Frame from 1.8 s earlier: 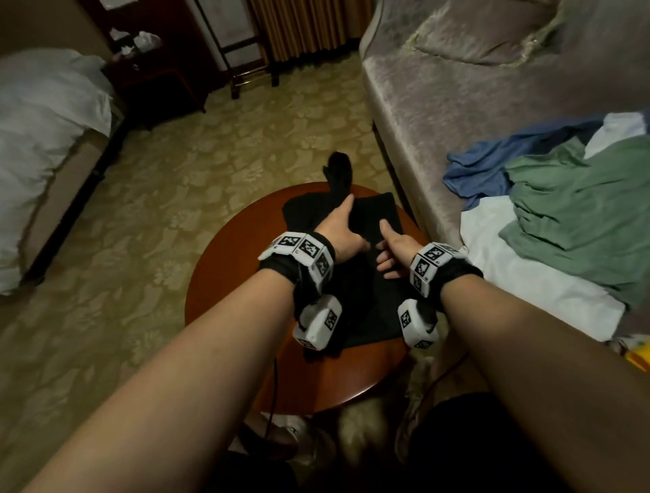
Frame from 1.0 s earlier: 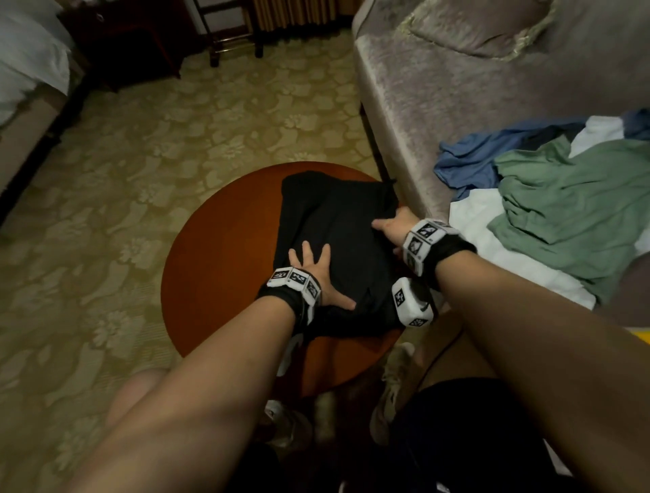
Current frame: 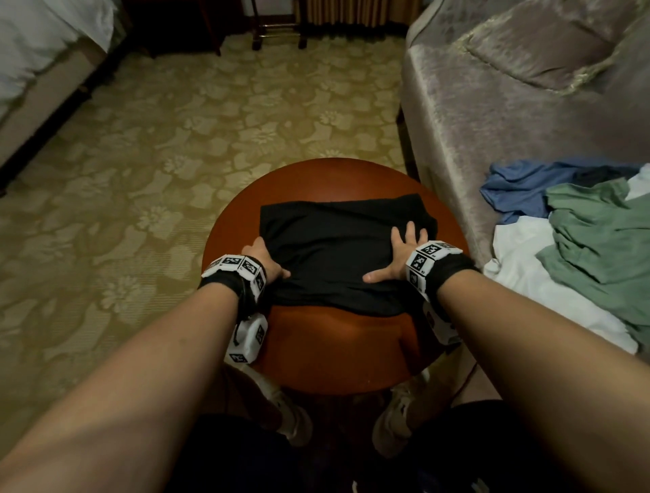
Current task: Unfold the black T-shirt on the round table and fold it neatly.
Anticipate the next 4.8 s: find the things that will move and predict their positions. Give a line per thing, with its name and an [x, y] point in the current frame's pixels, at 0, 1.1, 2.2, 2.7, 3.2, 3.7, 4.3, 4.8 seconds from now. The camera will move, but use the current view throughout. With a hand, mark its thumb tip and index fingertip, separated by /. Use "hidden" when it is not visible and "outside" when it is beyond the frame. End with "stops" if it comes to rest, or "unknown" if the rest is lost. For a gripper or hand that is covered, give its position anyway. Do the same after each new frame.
black T-shirt: [340, 254] [342, 252] [384, 253] [380, 251] [381, 240] [432, 281] outside outside
left hand: [294, 274]/[266, 249] [314, 222]/[310, 176] [367, 240]/[329, 216] [363, 231]/[341, 240] [370, 217]/[367, 206] [375, 227]/[369, 200] outside/[627, 189] outside
right hand: [365, 279]/[397, 227] [347, 267]/[366, 236] [407, 235]/[407, 240] [408, 251]/[410, 240] [391, 194]/[397, 124] [469, 180]/[467, 191] outside outside

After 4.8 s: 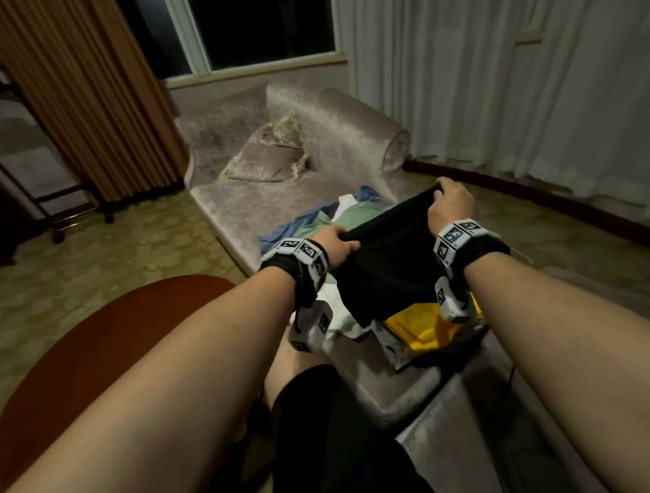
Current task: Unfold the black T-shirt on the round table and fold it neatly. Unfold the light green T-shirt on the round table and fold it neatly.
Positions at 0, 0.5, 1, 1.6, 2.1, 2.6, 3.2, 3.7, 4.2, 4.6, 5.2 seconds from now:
black T-shirt: [394, 260] [425, 304] [421, 315] [420, 320] [401, 338] [401, 338] [401, 338] [401, 338] hidden hidden hidden
light green T-shirt: [350, 217] [350, 217] [350, 217] [350, 217] [350, 217] [325, 228] [323, 212] [137, 240] outside [3, 353] [10, 345]
left hand: [360, 241]/[349, 236] [389, 287]/[377, 279] [419, 335]/[393, 290] [413, 320]/[374, 291] [311, 271]/[294, 268] [274, 277]/[267, 279] [262, 247]/[248, 242] [137, 211]/[139, 211] outside outside [37, 238]/[38, 231]
right hand: [440, 189]/[439, 180] [445, 244]/[450, 235] [398, 293]/[422, 281] [398, 294]/[425, 282] [335, 263]/[341, 261] [323, 270]/[329, 270] [290, 206]/[296, 221] [80, 88]/[83, 111] [8, 120]/[33, 141] [85, 201]/[103, 207] [19, 235]/[10, 245]

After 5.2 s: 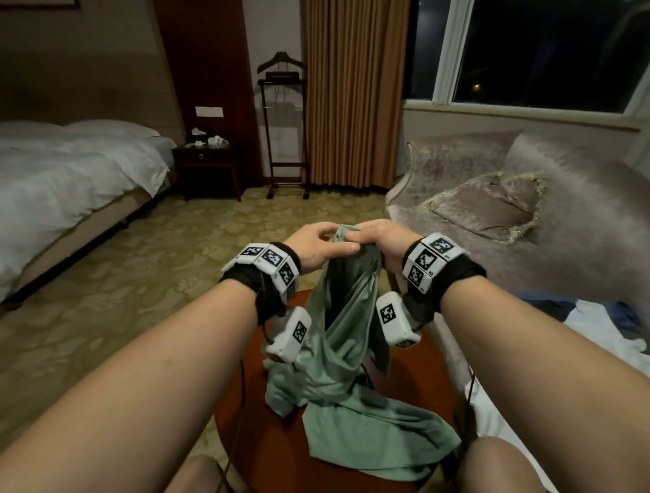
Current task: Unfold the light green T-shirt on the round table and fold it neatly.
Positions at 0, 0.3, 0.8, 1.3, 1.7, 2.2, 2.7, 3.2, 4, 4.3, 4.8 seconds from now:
light green T-shirt: [343, 364] [345, 365] [336, 371] [345, 338] [310, 289] [355, 310] [365, 327] [342, 344] [339, 264] [358, 267] [364, 349]
left hand: [357, 247]/[353, 237] [340, 218]/[342, 239] [330, 229]/[313, 239] [235, 162]/[241, 169] [174, 98]/[191, 119] [278, 180]/[273, 176] [299, 213]/[324, 195] [276, 258]/[263, 260] [206, 60]/[210, 64] outside outside
right hand: [345, 238]/[336, 243] [362, 265]/[355, 262] [374, 245]/[365, 251] [366, 253]/[369, 253] [422, 151]/[425, 170] [477, 135]/[483, 154] [469, 162]/[474, 183] [428, 200]/[422, 208] [514, 83]/[495, 111] outside outside/[623, 46]

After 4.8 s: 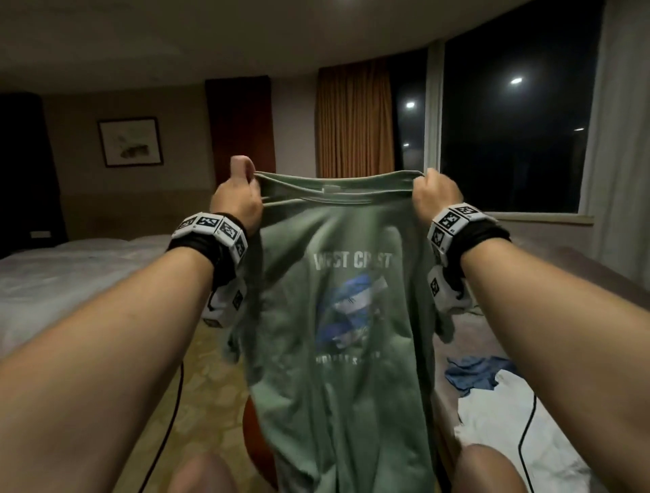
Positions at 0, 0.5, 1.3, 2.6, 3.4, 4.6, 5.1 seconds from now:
light green T-shirt: [341, 330] [346, 367] [349, 406] [343, 434] [337, 427] [330, 422] [335, 417]
left hand: [256, 179]/[250, 172] [289, 242]/[276, 254] [300, 325]/[297, 334] [272, 385]/[260, 393] [258, 382]/[253, 390] [245, 370]/[253, 371] [296, 360]/[292, 350]
right hand: [423, 183]/[422, 191] [420, 227]/[424, 238] [390, 320]/[395, 327] [305, 406]/[313, 380] [300, 400]/[314, 375] [298, 415]/[306, 386] [298, 422]/[311, 393]

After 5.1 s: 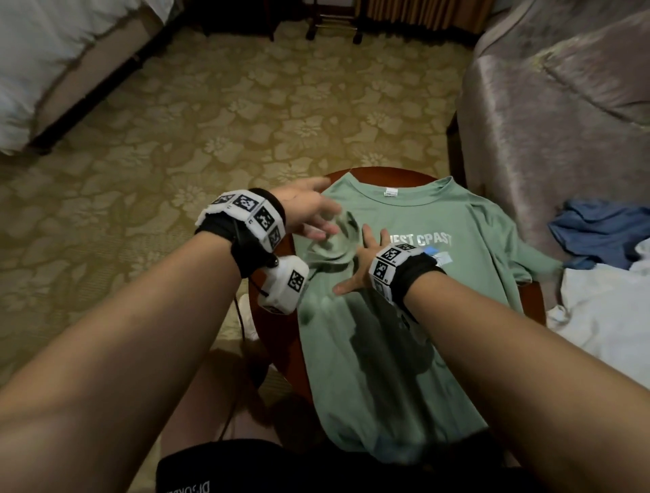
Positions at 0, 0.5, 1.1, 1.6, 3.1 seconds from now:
light green T-shirt: [396, 313] [396, 313] [388, 304] [401, 304] [413, 307]
left hand: [336, 212]/[328, 182] [331, 267]/[314, 228] [325, 276]/[298, 220] [440, 263]/[422, 220] [473, 306]/[450, 232]
right hand: [333, 292]/[352, 240] [336, 292]/[354, 238] [407, 258]/[428, 241] [487, 242]/[485, 235] [533, 277]/[532, 276]

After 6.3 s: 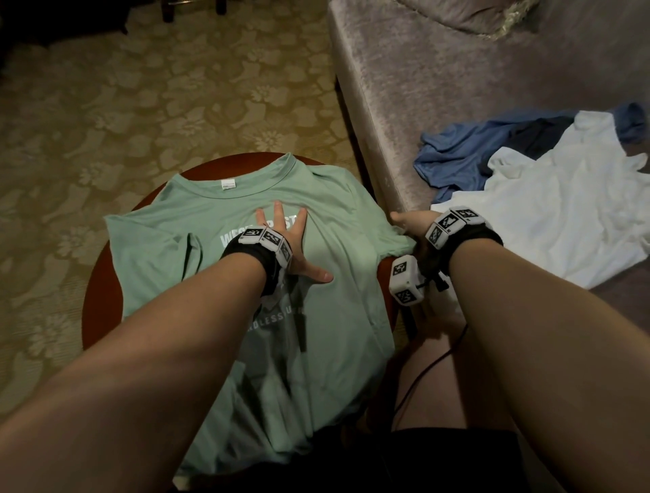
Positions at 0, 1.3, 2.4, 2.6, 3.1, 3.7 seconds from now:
light green T-shirt: [286, 300] [283, 298] [271, 304] [268, 301] [260, 299] [252, 333]
left hand: [333, 279]/[302, 207] [321, 275]/[289, 210] [202, 264]/[157, 253] [212, 251]/[167, 237] [173, 268]/[146, 249] [162, 374]/[146, 392]
right hand: [390, 214]/[399, 226] [407, 187]/[415, 173] [314, 235]/[329, 202] [309, 237]/[323, 205] [322, 237]/[337, 211] [367, 352]/[370, 319]

